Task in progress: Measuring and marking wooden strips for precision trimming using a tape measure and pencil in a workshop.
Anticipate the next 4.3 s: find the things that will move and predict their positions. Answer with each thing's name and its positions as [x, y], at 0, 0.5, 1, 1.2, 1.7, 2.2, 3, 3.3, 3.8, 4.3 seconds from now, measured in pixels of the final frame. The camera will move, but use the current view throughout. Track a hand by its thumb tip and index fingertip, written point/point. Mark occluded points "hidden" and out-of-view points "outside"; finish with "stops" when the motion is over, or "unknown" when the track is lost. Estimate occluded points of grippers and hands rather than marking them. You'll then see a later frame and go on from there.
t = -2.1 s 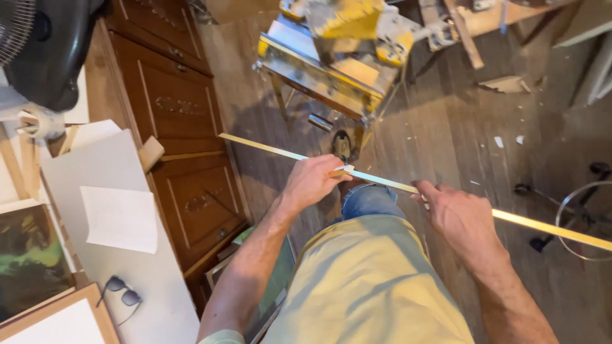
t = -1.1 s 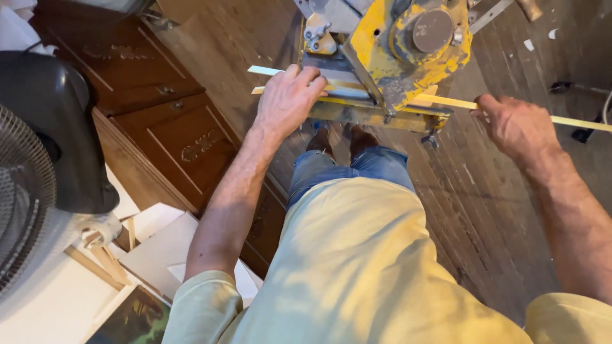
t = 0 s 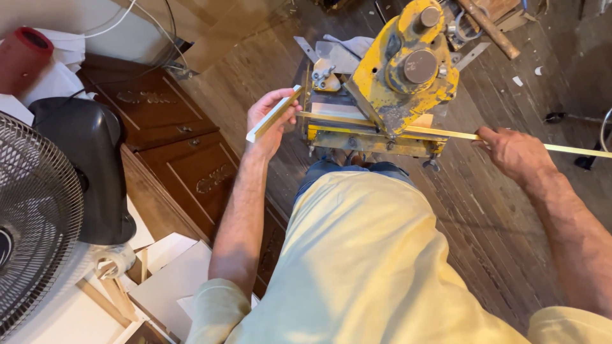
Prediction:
long gold wooden strip: [461, 135] [457, 134] [464, 135] [467, 134] [473, 136] [468, 134] [433, 136] [435, 142] [440, 148] [435, 148]
short wooden molding piece: [274, 114] [310, 117] [321, 120] [322, 119] [326, 119] [324, 119] [320, 119] [323, 119] [323, 119] [319, 123]
pale pencil: hidden hidden hidden hidden [454, 137] [404, 178] [340, 132] stops
left hand: [296, 108]/[294, 92] [293, 118]/[297, 115] [304, 125]/[311, 113] [305, 122]/[313, 114] [312, 121]/[321, 112] [319, 120]/[320, 120] [302, 126]/[294, 114] [305, 119]/[298, 113] [305, 116]/[301, 110] [271, 104]/[275, 97]
right hand: [476, 143]/[487, 143] [479, 143]/[489, 143] [489, 143]/[497, 143] [472, 144]/[472, 132] [446, 130]/[441, 128] [392, 167]/[390, 160] [346, 133]/[329, 119] [334, 130]/[333, 120] stops

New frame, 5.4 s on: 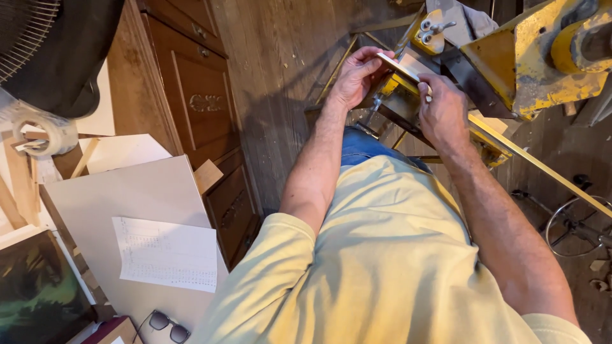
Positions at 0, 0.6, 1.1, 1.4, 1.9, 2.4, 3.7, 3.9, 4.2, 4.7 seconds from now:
long gold wooden strip: [521, 153] [523, 151] [542, 149] [551, 148] [567, 164] [552, 180] [555, 168] [567, 171] [574, 171] [548, 157]
short wooden molding piece: [404, 71] [407, 69] [424, 73] [418, 73] [418, 79] [405, 79] [415, 76] [423, 79] [409, 78] [418, 84]
pale pencil: [428, 96] [430, 94] [427, 88] [425, 86] [486, 194] [513, 193] [531, 191] [534, 187] [520, 171] [494, 139]
left hand: [381, 61]/[381, 52] [379, 61]/[381, 48] [412, 65]/[410, 68] [413, 73]/[411, 72] [411, 69]/[410, 70] [401, 76]/[402, 75] [418, 76]/[414, 74] [422, 75]/[419, 76] [407, 75]/[405, 72] [416, 84]/[415, 80]
right hand: [421, 82]/[420, 78] [423, 82]/[423, 73] [426, 76]/[424, 58] [425, 79]/[424, 59] [485, 179]/[473, 172] [548, 192]/[535, 177] [563, 184]/[551, 173] [564, 182]/[547, 168] [580, 193]/[556, 185] [494, 121]/[491, 124]

